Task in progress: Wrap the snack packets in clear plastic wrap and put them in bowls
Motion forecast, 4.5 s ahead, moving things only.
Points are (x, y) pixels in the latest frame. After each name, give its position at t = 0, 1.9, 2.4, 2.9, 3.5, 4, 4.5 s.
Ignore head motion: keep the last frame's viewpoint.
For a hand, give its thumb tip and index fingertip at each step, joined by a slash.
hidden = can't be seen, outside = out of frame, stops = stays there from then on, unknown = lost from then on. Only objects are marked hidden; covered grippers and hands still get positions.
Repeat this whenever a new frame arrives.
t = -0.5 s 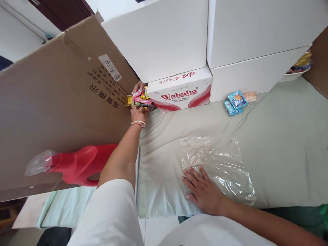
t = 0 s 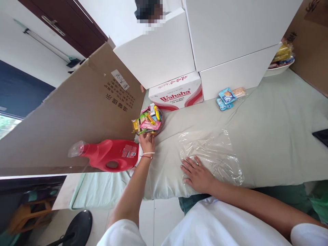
pink plastic bowl: (151, 123) (173, 119) (238, 113) (266, 112) (263, 112) stops
pile of assorted snack packets: (148, 120) (163, 136) (170, 122) (170, 122) (170, 122) (176, 125) (177, 124)
left hand: (153, 133)/(152, 135) (154, 110)/(157, 112) (252, 132)/(249, 135) (254, 130)/(254, 125) (150, 110)/(149, 109) (163, 118)/(159, 117) (164, 116)/(160, 115)

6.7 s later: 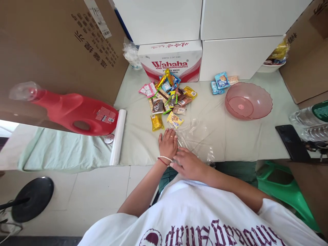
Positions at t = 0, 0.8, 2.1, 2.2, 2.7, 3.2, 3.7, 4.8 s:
bunch of long yellow snack bars: (165, 78) (165, 78) (165, 78) (165, 78) (165, 78) (165, 78) (165, 78) (157, 83)
reddish-brown snack packet: (184, 100) (184, 100) (184, 100) (187, 99) (195, 137) (194, 137) (206, 105) hidden
left hand: (175, 137)/(177, 131) (180, 142)/(175, 129) (181, 143)/(176, 131) stops
right hand: (171, 163)/(171, 158) (211, 130)/(210, 119) (184, 97)/(186, 98) (189, 96)/(192, 97) (200, 134)/(197, 131) (195, 144)/(188, 133) (205, 110)/(202, 101) (163, 83)/(164, 83)

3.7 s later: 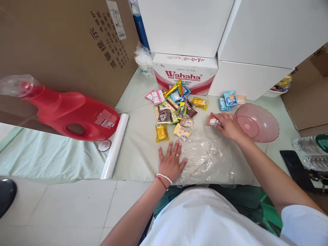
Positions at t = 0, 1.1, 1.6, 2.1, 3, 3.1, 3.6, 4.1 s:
bunch of long yellow snack bars: (175, 88) (167, 93) (183, 86) (213, 74) (200, 156) (201, 155) (204, 155) (204, 155)
right hand: (214, 126)/(211, 116) (173, 93)/(173, 92) unknown

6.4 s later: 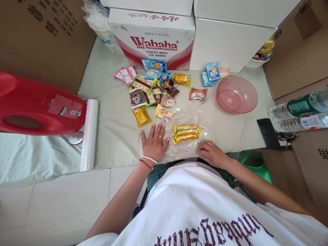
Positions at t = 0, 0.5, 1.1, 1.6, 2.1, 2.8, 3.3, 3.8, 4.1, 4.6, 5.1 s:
clear plastic wrap sheet: (187, 136) (185, 135) (182, 131) (182, 130) (186, 128) (179, 130) (182, 132) (188, 131) stops
left hand: (168, 138)/(165, 126) (163, 138)/(164, 126) (160, 137)/(161, 135) (168, 147)/(171, 141) (184, 135)/(187, 127) (182, 137)/(185, 131) (148, 132)/(154, 134) (176, 133)/(176, 133) (188, 138)/(186, 131) stops
right hand: (199, 156)/(197, 155) (200, 139)/(197, 141) (194, 123)/(194, 125) (194, 124)/(196, 125) (185, 111)/(183, 107) (185, 135)/(179, 133) (187, 138)/(179, 136) (187, 141)/(180, 137) (197, 146)/(189, 143) (209, 133)/(207, 133) (210, 133)/(208, 133)

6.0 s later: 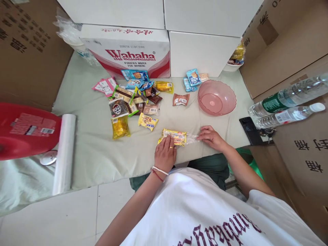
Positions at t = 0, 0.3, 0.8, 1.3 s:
clear plastic wrap sheet: (178, 137) (178, 137) (170, 138) (169, 135)
left hand: (174, 147)/(174, 137) (175, 148)/(173, 137) (175, 150)/(174, 137) (170, 161)/(173, 142)
right hand: (200, 139)/(196, 142) (201, 133)/(198, 131) (178, 135)/(178, 137) (171, 143)/(169, 139)

